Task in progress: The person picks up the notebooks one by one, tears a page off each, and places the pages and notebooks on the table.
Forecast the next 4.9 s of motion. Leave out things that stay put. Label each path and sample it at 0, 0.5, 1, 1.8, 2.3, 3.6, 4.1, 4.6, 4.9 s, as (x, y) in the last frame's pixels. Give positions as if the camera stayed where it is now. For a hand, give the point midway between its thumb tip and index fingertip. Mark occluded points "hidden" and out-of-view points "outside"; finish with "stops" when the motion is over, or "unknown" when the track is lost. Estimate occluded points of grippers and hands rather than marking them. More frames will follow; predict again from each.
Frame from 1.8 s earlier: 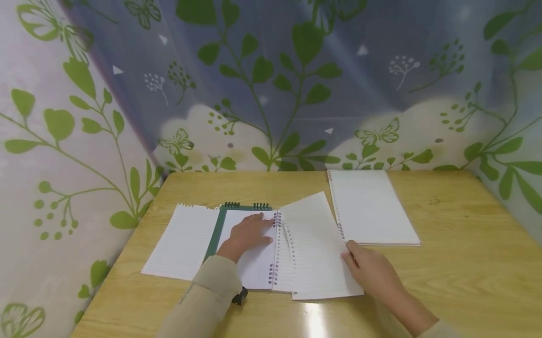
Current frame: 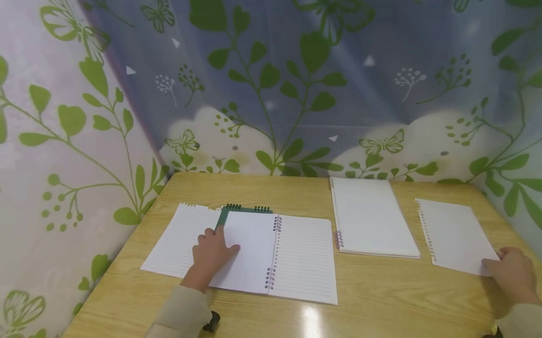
purple spiral notebook: (274, 254) (274, 254) (274, 254) (273, 254) (272, 251) (305, 255) stops
small lined page: (457, 237) (451, 231) (445, 230) (451, 230) stops
left hand: (232, 235) (225, 243) (225, 243) (222, 233) (229, 217) (293, 254) (296, 251) (335, 224) (336, 219)
right hand: (484, 251) (486, 253) (466, 228) (318, 289) (316, 283) (329, 239) (340, 231) (401, 226) (404, 230)

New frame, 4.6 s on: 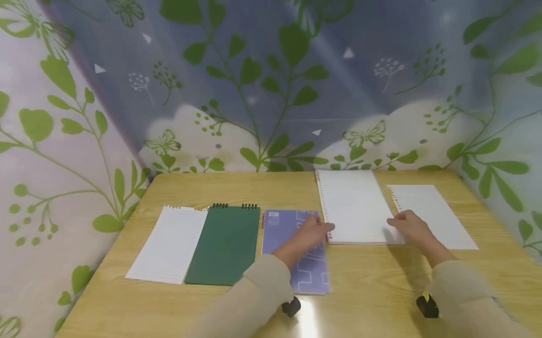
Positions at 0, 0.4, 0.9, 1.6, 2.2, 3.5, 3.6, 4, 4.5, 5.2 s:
large white spiral notebook with translucent cover: (357, 207) (358, 206) (362, 200) (377, 250) (373, 250) (371, 253) stops
left hand: (322, 218) (323, 213) (343, 211) (345, 259) (342, 274) (273, 227) (264, 234) (256, 251) (255, 250) (270, 228)
right hand: (385, 216) (388, 219) (392, 216) (401, 233) (397, 238) (363, 210) unknown

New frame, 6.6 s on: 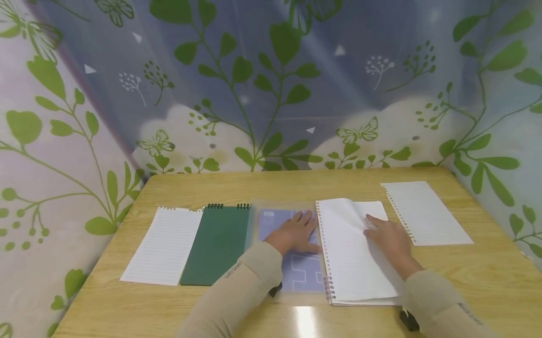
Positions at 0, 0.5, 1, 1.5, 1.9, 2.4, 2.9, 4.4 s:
large white page: (360, 248) (363, 246) (364, 248) (363, 251) (364, 251) (366, 253) hidden (387, 263)
right hand: (362, 220) (380, 211) (383, 215) (381, 212) (382, 219) (385, 220) unknown

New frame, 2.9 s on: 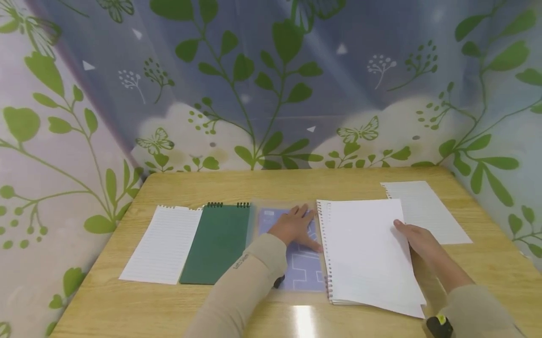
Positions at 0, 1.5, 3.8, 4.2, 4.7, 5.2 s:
large white page: hidden (388, 264) (465, 288) (464, 279) stops

